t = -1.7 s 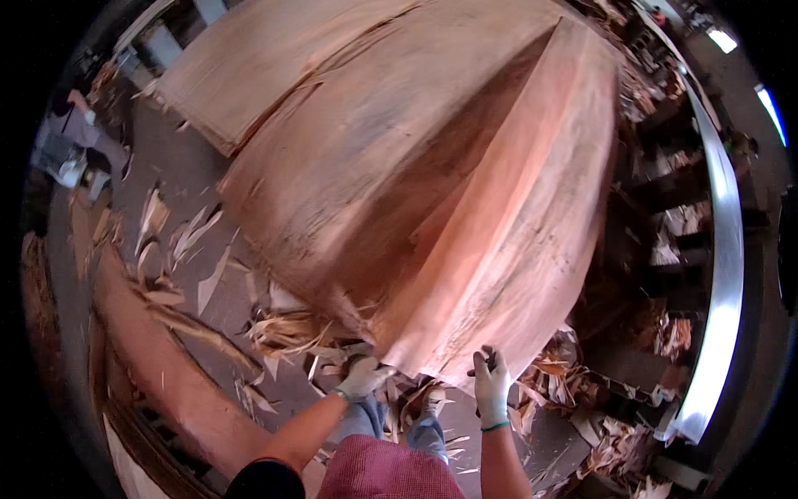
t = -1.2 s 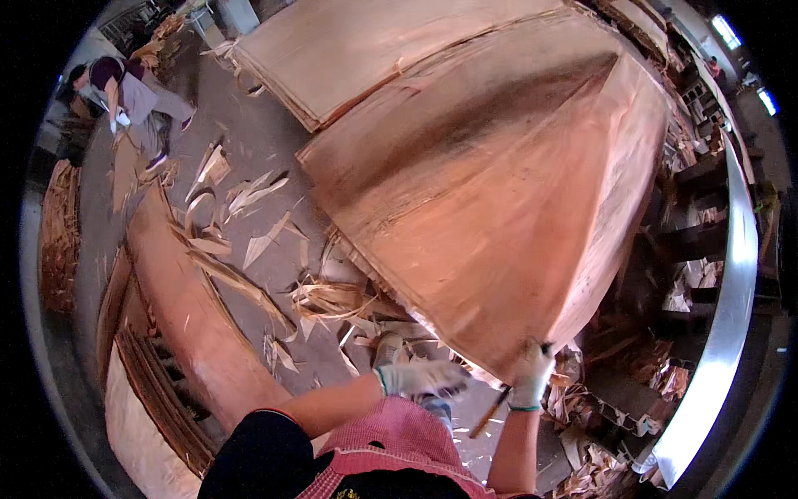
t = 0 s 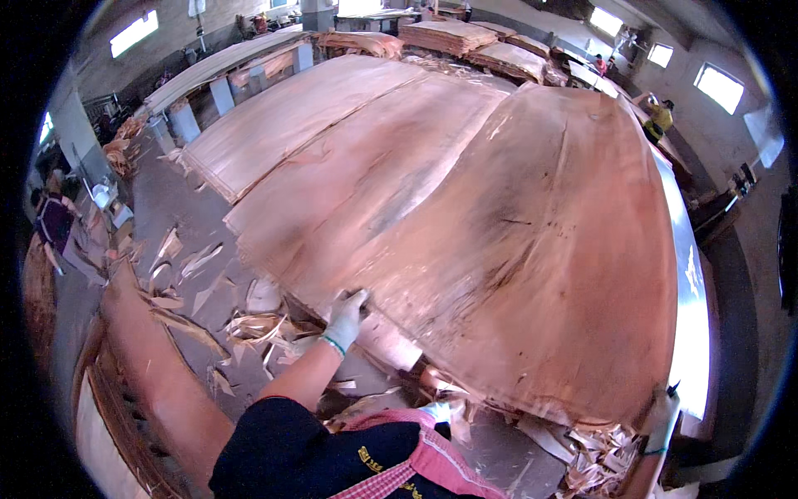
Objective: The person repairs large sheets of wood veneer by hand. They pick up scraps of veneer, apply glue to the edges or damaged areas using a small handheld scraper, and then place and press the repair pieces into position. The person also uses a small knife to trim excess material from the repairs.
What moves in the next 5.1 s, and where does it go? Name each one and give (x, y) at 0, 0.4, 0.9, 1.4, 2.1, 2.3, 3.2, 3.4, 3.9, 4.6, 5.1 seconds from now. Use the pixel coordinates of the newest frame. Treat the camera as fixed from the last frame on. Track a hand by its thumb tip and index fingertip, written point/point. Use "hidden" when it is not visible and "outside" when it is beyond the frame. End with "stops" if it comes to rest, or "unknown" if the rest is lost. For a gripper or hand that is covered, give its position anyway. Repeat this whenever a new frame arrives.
large wood veneer sheet: (536, 249) (603, 251) (631, 258) (608, 283) (615, 272) (614, 273) (616, 276) (620, 279) (630, 287) (634, 295) (625, 291)
long bamboo stick: hidden hidden hidden hidden hidden hidden (673, 438) (675, 431) (708, 361) (690, 338) (674, 334)
left hand: (365, 292)/(365, 290) (526, 278)/(526, 280) (626, 338)/(624, 334) (588, 391)/(588, 389) (567, 379)/(565, 378) (562, 377)/(560, 376) (600, 396)/(597, 379) unknown
right hand: (659, 384)/(657, 392) (706, 365)/(703, 366) (712, 374)/(710, 375) (687, 402)/(687, 403) (675, 403)/(676, 405) (666, 417)/(668, 419) (654, 466)/(655, 467) (662, 451)/(662, 454) (662, 492)/(666, 490) (658, 422)/(655, 421) (669, 424)/(666, 425)

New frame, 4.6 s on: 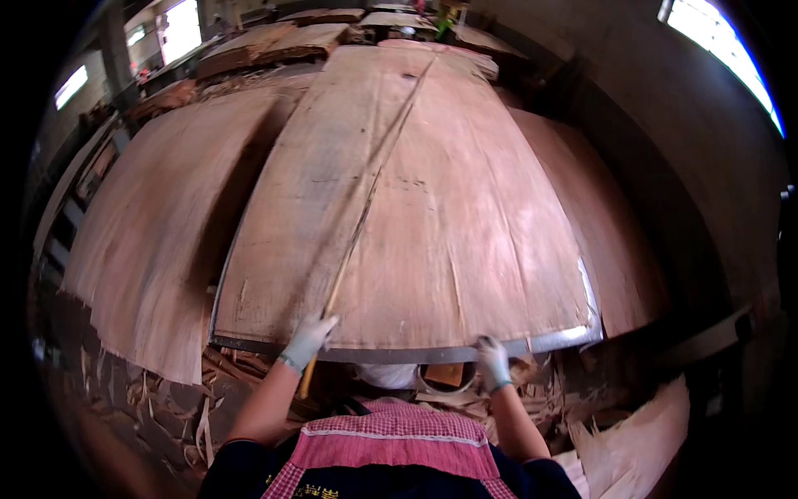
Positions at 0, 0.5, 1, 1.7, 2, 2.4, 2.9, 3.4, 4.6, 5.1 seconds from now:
large wood veneer sheet: (405, 193) (378, 198) (384, 193) (415, 185) stops
small dark knife: hidden hidden hidden hidden hidden hidden hidden hidden (457, 481) (372, 442)
long bamboo stick: (370, 200) (352, 207) (351, 192) (358, 221) (374, 193) (423, 196) (407, 189) (436, 189) stops
pale veneer patch piece: hidden hidden hidden hidden hidden hidden outside outside (535, 477) (440, 405)
left hand: (336, 318)/(337, 323) (283, 340)/(292, 343) (286, 337)/(291, 340) (322, 378)/(318, 389) (353, 312)/(349, 323) (419, 310)/(417, 324) (414, 342)/(416, 350) (427, 437)/(424, 440) (508, 453)/(511, 446) (389, 424)/(397, 411)
right hand: (480, 339)/(475, 338) (532, 325)/(528, 330) (521, 331)/(523, 332) (533, 358)/(527, 361) (503, 370)/(497, 373) (491, 471)/(482, 472) (509, 493)/(503, 492) outside (466, 489)/(476, 481) (441, 433)/(447, 423)

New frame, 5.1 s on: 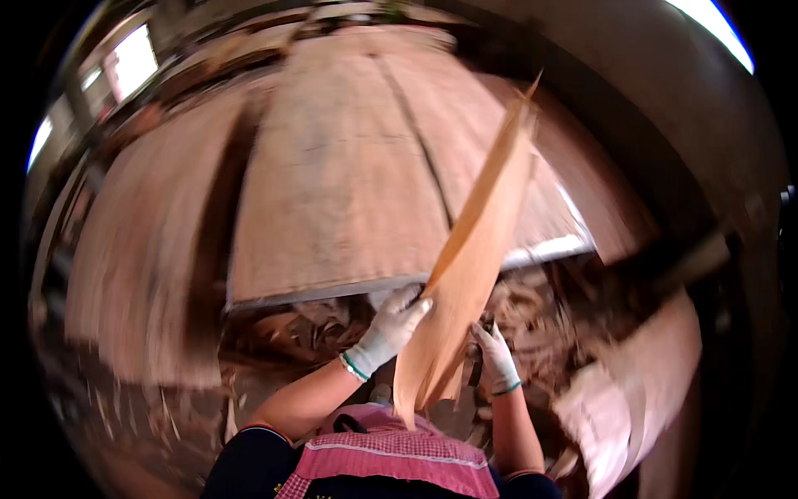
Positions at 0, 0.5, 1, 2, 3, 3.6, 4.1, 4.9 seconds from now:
small dark knife: (414, 342) (321, 304) (221, 267) (248, 120) (337, 63) (383, 72) (344, 73) (368, 64)
long bamboo stick: (418, 140) (418, 140) (418, 140) (418, 140) (418, 140) (402, 104) (343, 88) (338, 54)
pale veneer patch piece: (471, 256) (212, 303) (152, 265) (205, 120) (303, 57) (333, 29) (367, 23) (364, 42)
left hand: (429, 304)/(432, 294) (272, 363)/(275, 352) (142, 313)/(145, 289) (213, 131)/(216, 133) (314, 62)/(315, 62) (335, 33)/(336, 34) (374, 29)/(374, 28) (360, 60)/(366, 60)
right hand: (474, 324)/(476, 317) (315, 310)/(321, 304) (211, 269)/(215, 265) (247, 120)/(248, 120) (335, 63)/(338, 63) (381, 73)/(385, 72) (344, 75)/(349, 71) (367, 62)/(368, 66)

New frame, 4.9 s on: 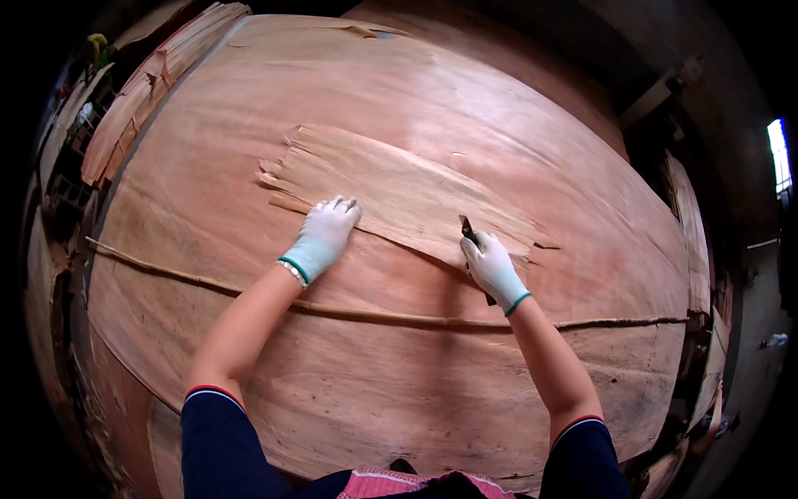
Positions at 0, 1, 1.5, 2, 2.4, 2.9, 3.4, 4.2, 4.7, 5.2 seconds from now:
small dark knife: (474, 247) (352, 210) (449, 253) (399, 151) (327, 160) (524, 263) (521, 206) (609, 420) (631, 478) (641, 487)
pale veneer patch piece: (399, 197) (385, 193) (391, 203) (381, 201) (380, 206) (401, 208) (403, 203) stops
ragged veneer offcut: hidden hidden hidden hidden hidden hidden (493, 225) (523, 363) (622, 433) (624, 481)
left hand: (348, 224)/(355, 207) (325, 161)/(312, 143) (329, 165)/(320, 145) (333, 166)/(314, 135) (324, 169)/(318, 136) (326, 165)/(316, 138) (332, 178)/(335, 171) (279, 246)/(279, 248) (367, 413)/(369, 402) (515, 450)/(517, 440)
right hand: (467, 245)/(467, 247) (355, 217)/(367, 216) (463, 255)/(470, 250) (403, 157)/(409, 153) (347, 154)/(347, 149) (523, 259)/(528, 245) (524, 217)/(527, 209) (599, 416)/(610, 410) (628, 482)/(629, 482) (645, 478)/(642, 477)

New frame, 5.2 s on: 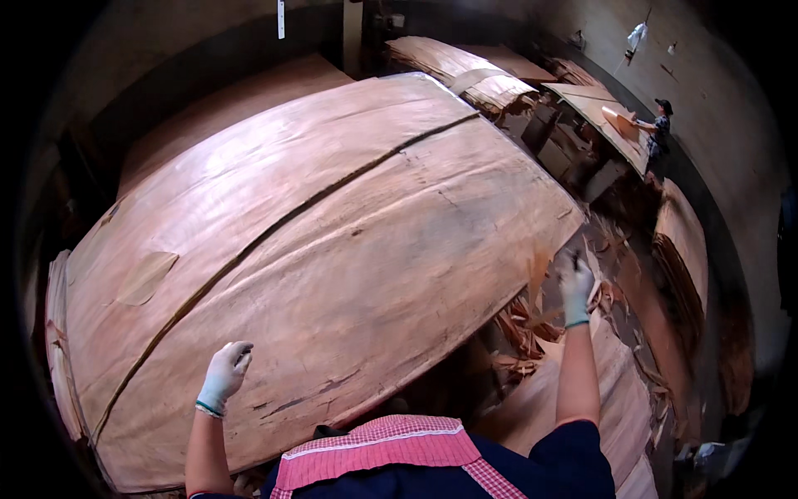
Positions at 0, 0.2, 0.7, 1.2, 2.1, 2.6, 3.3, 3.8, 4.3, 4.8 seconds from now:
small dark knife: (575, 267) (466, 182) (303, 39) (298, 140) (284, 250) (161, 342) (142, 328) (145, 299) (165, 321) (176, 251)
white tape strip: (281, 19) (281, 19) (285, 18) (275, 79) (255, 264) (129, 341) (125, 313) (127, 310) (146, 312) (151, 251)
left hand: (247, 355)/(247, 348) (241, 315)/(241, 307) (234, 210)/(236, 207) (276, 42)/(276, 45) (230, 204)/(223, 181) (120, 333)/(124, 332) (119, 294)/(117, 293) (128, 303)/(121, 291) (157, 276)/(147, 264) (162, 269)/(154, 254)
right hand: (561, 254)/(560, 257) (456, 155)/(453, 161) (285, 24)/(291, 26) (284, 126)/(287, 132) (262, 236)/(262, 245) (154, 345)/(158, 344) (136, 329)/(139, 332) (143, 307)/(147, 308) (158, 315)/(160, 321) (166, 251)/(170, 253)

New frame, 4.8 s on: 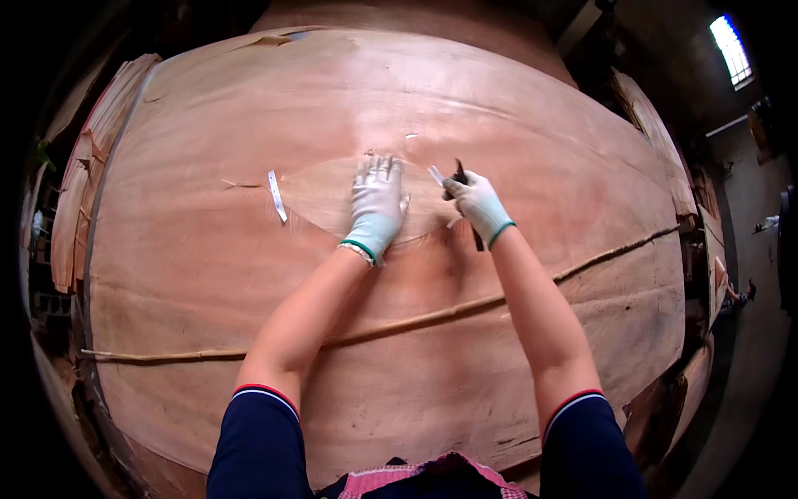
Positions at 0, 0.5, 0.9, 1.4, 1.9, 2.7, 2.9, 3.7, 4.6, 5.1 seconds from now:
small dark knife: (468, 200) (483, 177) (501, 235) (537, 358) (526, 402) (530, 473) (541, 478) hidden hidden hidden
long bamboo stick: (399, 327) (399, 327) (399, 327) (399, 327) (441, 277) (492, 144) stops
white tape strip: (438, 177) (460, 203) (475, 221) (485, 224) (485, 224) hidden hidden hidden hidden hidden
left hand: (407, 196)/(398, 163) (424, 187)/(434, 168) (424, 171)/(424, 154) (290, 174)/(269, 150) (410, 310)/(420, 285) (532, 317)/(548, 299) (572, 382)/(584, 369) (667, 339)/(672, 330) (670, 315)/(670, 303) (685, 300)/(683, 294)
right hand: (444, 183)/(443, 188) (473, 181)/(476, 186) (496, 235)/(509, 242) (535, 329)/(532, 336) (521, 396)/(517, 399) (532, 469)/(523, 475) (543, 473)/(535, 477) (603, 461)/(598, 462) (684, 327)/(683, 327) (674, 303)/(672, 301)

